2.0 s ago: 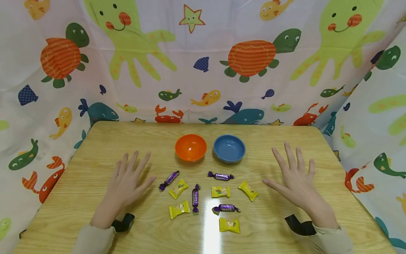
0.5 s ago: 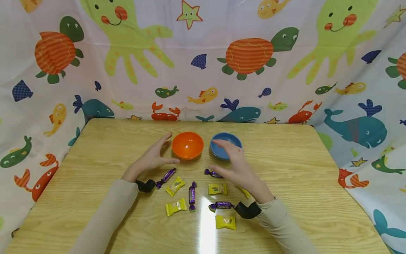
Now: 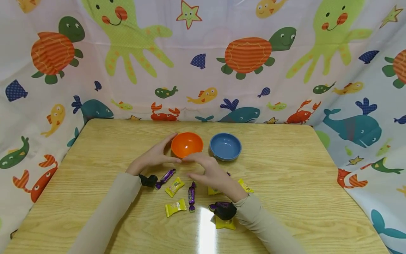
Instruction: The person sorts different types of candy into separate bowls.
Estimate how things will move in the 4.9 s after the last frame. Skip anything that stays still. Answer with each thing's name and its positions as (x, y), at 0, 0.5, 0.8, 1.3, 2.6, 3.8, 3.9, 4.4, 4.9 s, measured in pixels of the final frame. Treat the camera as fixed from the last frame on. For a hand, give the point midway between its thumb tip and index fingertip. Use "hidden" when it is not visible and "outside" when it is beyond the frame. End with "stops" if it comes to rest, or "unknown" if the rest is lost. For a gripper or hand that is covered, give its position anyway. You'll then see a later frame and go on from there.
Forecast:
purple wrapped candy: (167, 177) (167, 177) (165, 178) (165, 181) (186, 143) (185, 148) stops
right hand: (186, 168) (169, 176) (170, 176) (171, 176) (191, 142) (190, 146) (189, 145) (189, 143) (193, 168)

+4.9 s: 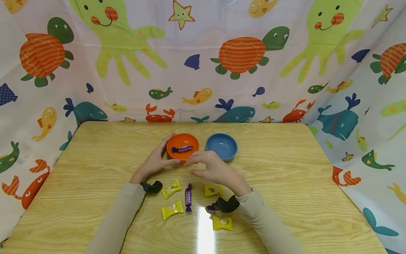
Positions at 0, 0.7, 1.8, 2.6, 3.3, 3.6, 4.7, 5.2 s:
purple wrapped candy: (188, 198) (188, 198) (187, 198) (186, 163) (182, 152) stops
right hand: (188, 170) (189, 193) (191, 193) (191, 161) (187, 151) (188, 153) (194, 145) (211, 159)

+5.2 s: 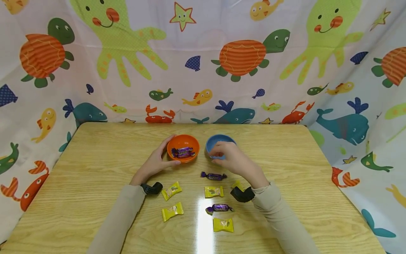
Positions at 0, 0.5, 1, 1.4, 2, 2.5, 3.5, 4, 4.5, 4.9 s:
purple wrapped candy: (214, 176) (214, 176) (214, 176) (213, 176) (210, 168) (197, 150) (181, 148) stops
right hand: (211, 160) (216, 174) (216, 177) (216, 177) (213, 169) (200, 152) (186, 147) (186, 145) (191, 143) (207, 155)

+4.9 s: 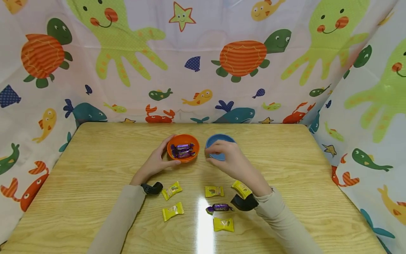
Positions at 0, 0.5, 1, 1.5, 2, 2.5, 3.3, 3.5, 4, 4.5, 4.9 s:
purple wrapped candy: (220, 207) (220, 207) (220, 207) (219, 208) (217, 205) (213, 183) (187, 148) (184, 148) stops
right hand: (206, 157) (218, 188) (222, 208) (222, 208) (221, 205) (217, 184) (192, 149) (188, 149) (187, 153) (187, 153) (182, 149)

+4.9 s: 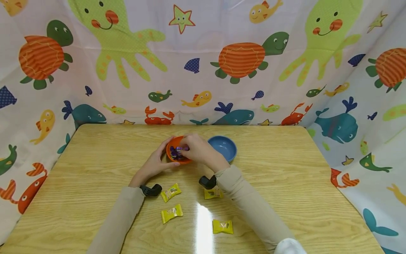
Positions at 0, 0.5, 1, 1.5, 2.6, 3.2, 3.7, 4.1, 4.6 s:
yellow wrapped candy: (171, 193) (171, 193) (171, 193) (171, 193) (169, 196) (169, 197) (178, 198) (201, 207) (221, 175)
left hand: (178, 149) (178, 149) (179, 138) (199, 130) (219, 146) (220, 147) (220, 148) (223, 147) (224, 148)
right hand: (182, 151) (178, 165) (176, 188) (175, 196) (176, 196) (176, 195) (183, 197) (205, 205) (225, 176)

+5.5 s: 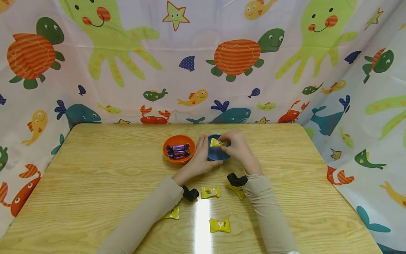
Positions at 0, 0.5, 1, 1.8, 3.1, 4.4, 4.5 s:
yellow wrapped candy: (211, 192) (211, 192) (211, 192) (211, 192) (211, 195) (219, 149) (217, 151)
right hand: (221, 143) (217, 147) (217, 147) (214, 162) (213, 193) (222, 150) (221, 151)

